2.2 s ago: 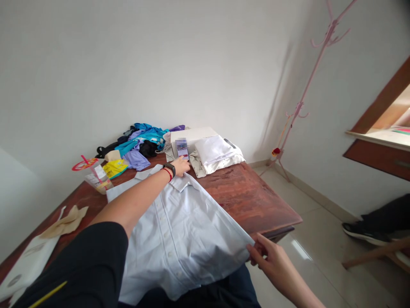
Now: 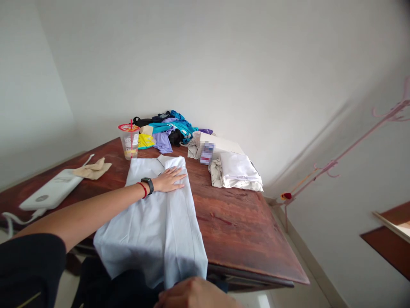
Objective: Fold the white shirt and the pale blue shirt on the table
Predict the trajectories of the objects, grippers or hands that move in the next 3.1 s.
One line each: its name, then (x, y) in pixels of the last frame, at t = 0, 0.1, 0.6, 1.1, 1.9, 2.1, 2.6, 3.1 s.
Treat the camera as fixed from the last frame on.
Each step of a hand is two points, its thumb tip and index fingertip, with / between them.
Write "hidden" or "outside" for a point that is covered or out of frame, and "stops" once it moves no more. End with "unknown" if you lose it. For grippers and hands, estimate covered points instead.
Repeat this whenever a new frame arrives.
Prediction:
pale blue button-up shirt: (157, 221) (156, 219) (158, 213) (159, 212) (156, 213) (157, 213) (163, 222) (164, 224)
left hand: (183, 186)/(186, 175) (183, 183)/(186, 173) (174, 171)/(176, 168) unknown
right hand: outside (168, 286)/(161, 281) (164, 229)/(161, 206) (165, 228)/(161, 207) (165, 227)/(161, 206) (165, 227)/(161, 207) (170, 169)/(169, 169) (167, 174)/(167, 174)

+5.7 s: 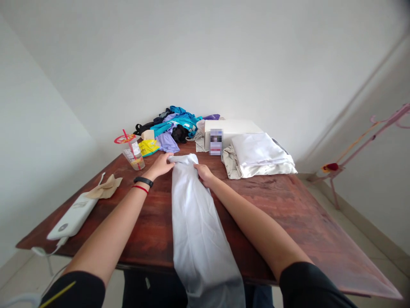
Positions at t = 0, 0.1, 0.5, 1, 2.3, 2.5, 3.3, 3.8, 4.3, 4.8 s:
pale blue button-up shirt: (197, 227) (197, 224) (198, 219) (200, 216) (202, 218) (202, 219) (199, 217) (201, 221) (197, 215) (198, 217)
left hand: (176, 162)/(177, 155) (176, 165)/(177, 158) (173, 158)/(173, 158) (177, 157)/(175, 162) (197, 173)/(196, 160) (196, 172)/(196, 162) (198, 164)/(196, 153) (200, 162)/(197, 156) (195, 157)/(194, 150) (205, 210)/(204, 190)

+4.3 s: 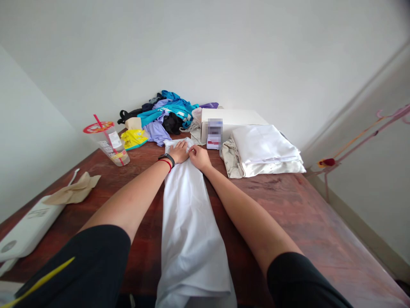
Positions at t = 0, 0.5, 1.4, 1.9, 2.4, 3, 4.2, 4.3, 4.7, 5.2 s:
pale blue button-up shirt: (191, 218) (192, 223) (191, 229) (190, 230) (190, 230) (188, 217) (189, 218) (189, 218) (190, 218) (195, 221)
left hand: (190, 151)/(189, 143) (201, 218)/(200, 193) unknown

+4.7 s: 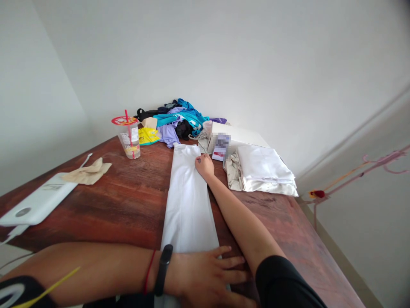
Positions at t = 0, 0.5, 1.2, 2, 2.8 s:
left hand: outside (218, 190)/(223, 191) (193, 177)/(193, 167) (195, 185)/(197, 171) (193, 179)/(190, 165)

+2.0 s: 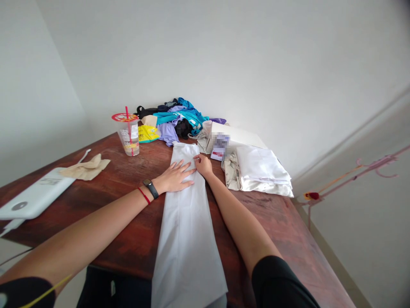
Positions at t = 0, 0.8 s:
left hand: (193, 183)/(195, 170) (192, 177)/(188, 164)

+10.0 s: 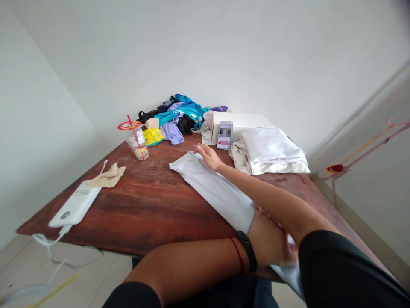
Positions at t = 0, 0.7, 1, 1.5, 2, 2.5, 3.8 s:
pale blue button-up shirt: (234, 205) (245, 212) (244, 208) (258, 213) (226, 198) (228, 196) (232, 197)
right hand: (197, 148)/(194, 155) (313, 239)/(316, 237) (335, 268)/(339, 271) (327, 223)/(307, 205) (266, 183)/(259, 184) (258, 187)/(268, 191) (278, 183)/(278, 187)

